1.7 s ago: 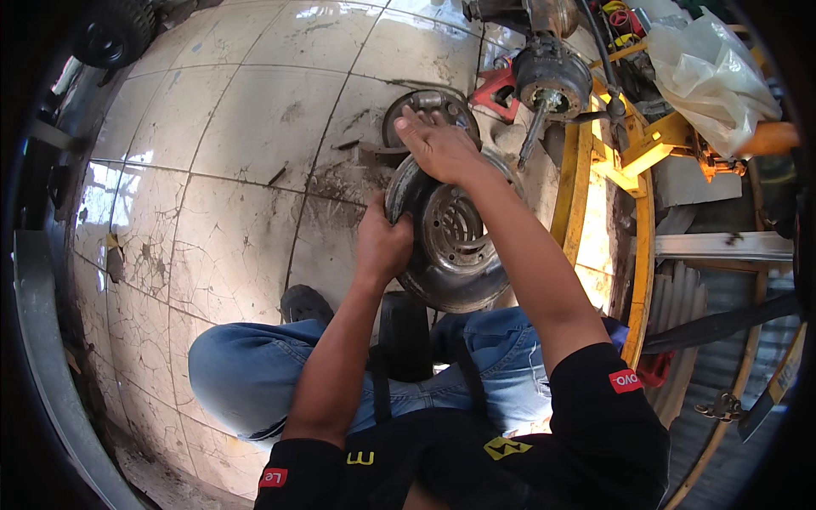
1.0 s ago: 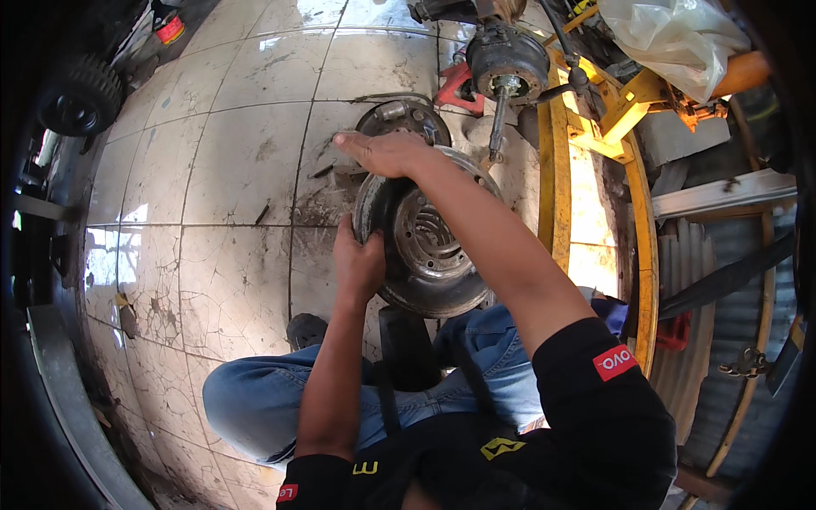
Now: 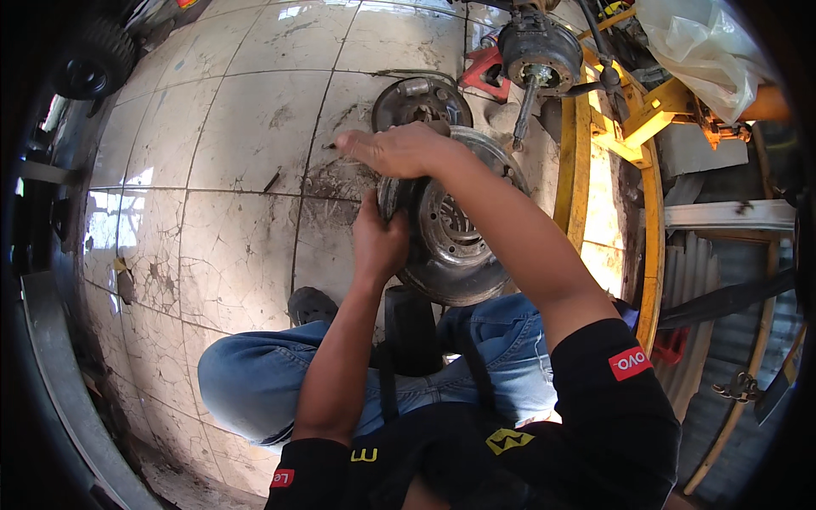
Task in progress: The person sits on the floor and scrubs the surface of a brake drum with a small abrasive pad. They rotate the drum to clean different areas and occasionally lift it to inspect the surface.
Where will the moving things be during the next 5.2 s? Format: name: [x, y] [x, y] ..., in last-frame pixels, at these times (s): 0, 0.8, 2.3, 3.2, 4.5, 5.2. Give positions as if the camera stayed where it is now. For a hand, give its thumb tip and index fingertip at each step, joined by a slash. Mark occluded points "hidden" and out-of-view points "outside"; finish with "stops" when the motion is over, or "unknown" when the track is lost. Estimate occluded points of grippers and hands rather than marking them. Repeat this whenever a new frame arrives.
small brown abrasive pad: [437, 127] [432, 129] [414, 133] hidden [495, 130] [478, 123]
left hand: [402, 211]/[386, 192] [402, 209]/[384, 185] [408, 209]/[396, 189] [412, 205]/[401, 187] [411, 199]/[401, 180] [410, 196]/[397, 175]
right hand: [335, 150]/[354, 133] [332, 162]/[351, 137] [388, 102]/[402, 113] [386, 106]/[416, 111] [500, 103]/[485, 126] [474, 117]/[484, 128]

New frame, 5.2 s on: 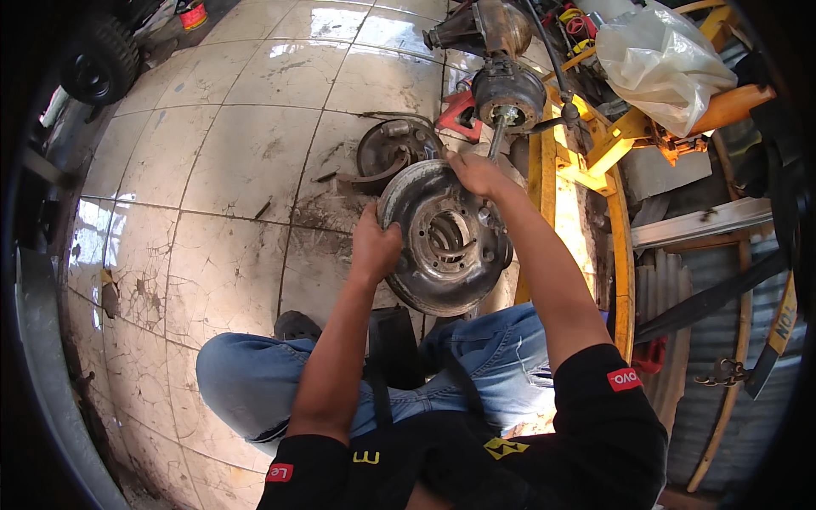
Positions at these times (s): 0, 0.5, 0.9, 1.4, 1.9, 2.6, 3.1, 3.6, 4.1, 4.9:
small brown abrasive pad: [450, 158] [440, 156] [426, 154] [405, 155] [402, 156] [403, 167] [397, 177] [387, 184] [392, 182] [393, 177]
left hand: [392, 221]/[380, 204] [393, 223]/[384, 206] [390, 223]/[376, 205] [391, 225]/[380, 208] [392, 225]/[382, 208] [400, 224]/[389, 207] [408, 224]/[396, 205] [403, 223]/[390, 205] [410, 223]/[395, 201] [403, 220]/[391, 200]
right hand: [447, 152]/[455, 163] [444, 147]/[446, 160] [433, 150]/[439, 161] [402, 152]/[414, 162] [400, 155]/[405, 166] [410, 168]/[407, 168] [396, 174]/[402, 176] [384, 182]/[400, 188] [404, 180]/[406, 180] [403, 175]/[400, 174]

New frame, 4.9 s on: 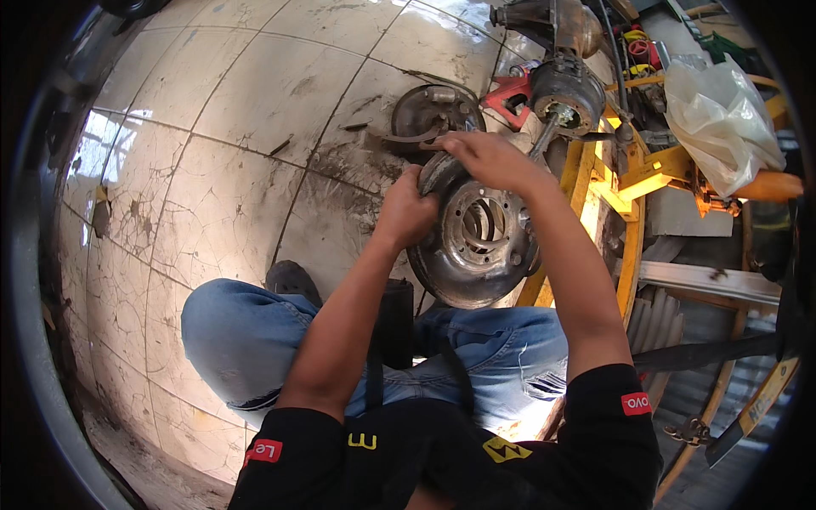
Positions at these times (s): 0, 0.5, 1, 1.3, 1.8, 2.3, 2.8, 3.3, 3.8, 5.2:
small brown abrasive pad: [436, 144] [444, 145] [438, 151] [449, 149] [440, 153] [455, 144] [441, 143] [468, 138] [461, 147] [484, 110]
right hand: [449, 146]/[444, 143] [463, 141]/[453, 146] [448, 145]/[445, 151] [461, 141]/[451, 151] [448, 140]/[444, 152] [466, 138]/[459, 149] [453, 135]/[448, 141] [474, 134]/[463, 140] [466, 138]/[456, 148] [488, 107]/[490, 120]

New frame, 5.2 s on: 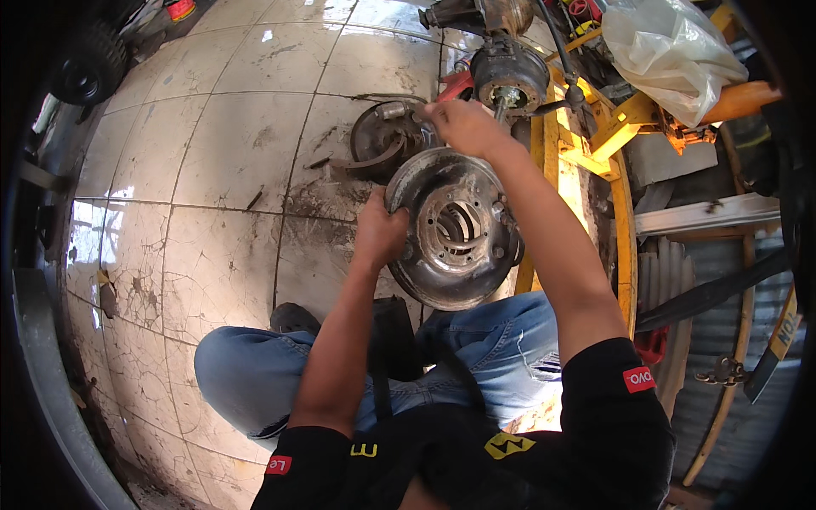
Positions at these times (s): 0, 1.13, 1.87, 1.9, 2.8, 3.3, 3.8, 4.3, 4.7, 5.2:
round metal brake drum plate: [454, 227] [440, 224] [410, 233] [412, 231] [437, 227] stops
small brown abrasive pad: [422, 116] [540, 203] [572, 224] [570, 237] [581, 204] [439, 129] [391, 163] [404, 159] [430, 133] [418, 136]
left hand: [403, 210]/[396, 191] [384, 204]/[379, 189] [364, 207]/[353, 190] [366, 206]/[356, 188] [386, 207]/[377, 189] [396, 205]/[393, 197] [400, 211]/[397, 201] [396, 210]/[392, 202] stops
right hand: [422, 112]/[431, 124] [539, 192]/[533, 197] [558, 230]/[561, 226] [564, 234]/[567, 233] [584, 203]/[590, 202] [432, 145]/[427, 120] [438, 188]/[398, 149] [438, 186]/[403, 143] [427, 154]/[436, 122] [423, 158]/[429, 128]

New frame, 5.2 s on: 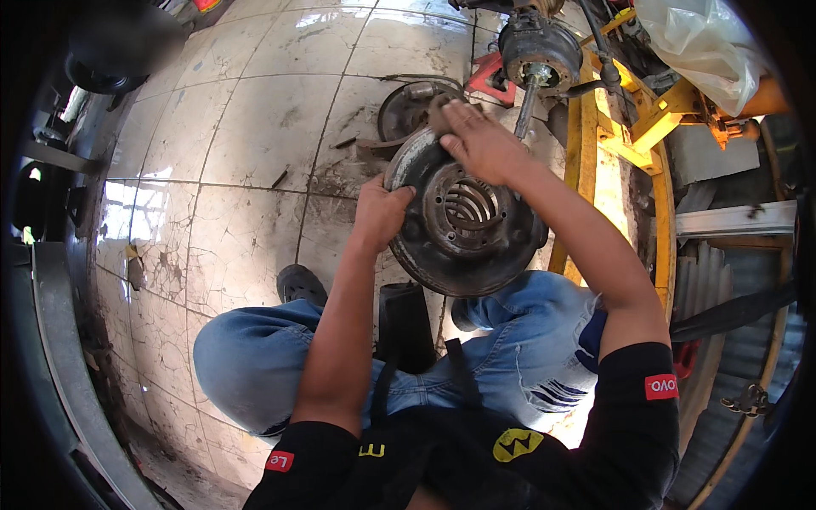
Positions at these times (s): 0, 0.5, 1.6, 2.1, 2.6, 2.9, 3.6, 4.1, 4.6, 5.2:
small brown abrasive pad: [441, 113] [414, 123] [446, 107] [433, 111] [426, 119] [462, 99] [439, 119] [446, 114] [440, 117] [418, 123]
right hand: [445, 136]/[454, 106] [426, 153]/[422, 120] [437, 143]/[446, 107] [435, 144]/[440, 112] [431, 157]/[432, 115] [469, 117]/[471, 99] [431, 153]/[444, 112] [425, 154]/[444, 109] [421, 157]/[437, 111] [416, 161]/[426, 121]

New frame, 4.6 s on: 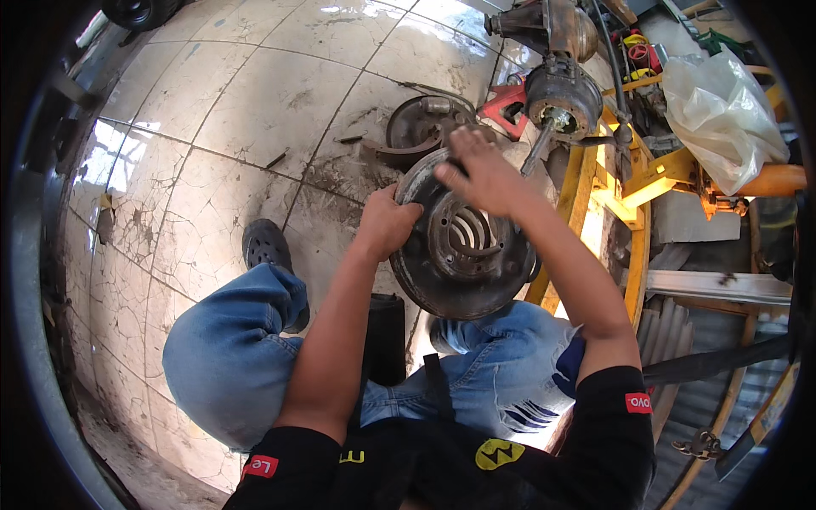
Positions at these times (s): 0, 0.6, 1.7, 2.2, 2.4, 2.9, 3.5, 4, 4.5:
small brown abrasive pad: [463, 136] [441, 137] [443, 144] [459, 138] [464, 130] [460, 134] stops
right hand: [437, 172]/[459, 130] [432, 174]/[447, 137] [429, 168]/[444, 139] [481, 156]/[475, 131] [488, 160]/[477, 136] [454, 177]/[461, 137] [435, 156]/[461, 125] [439, 172]/[464, 133] [438, 174]/[460, 134]

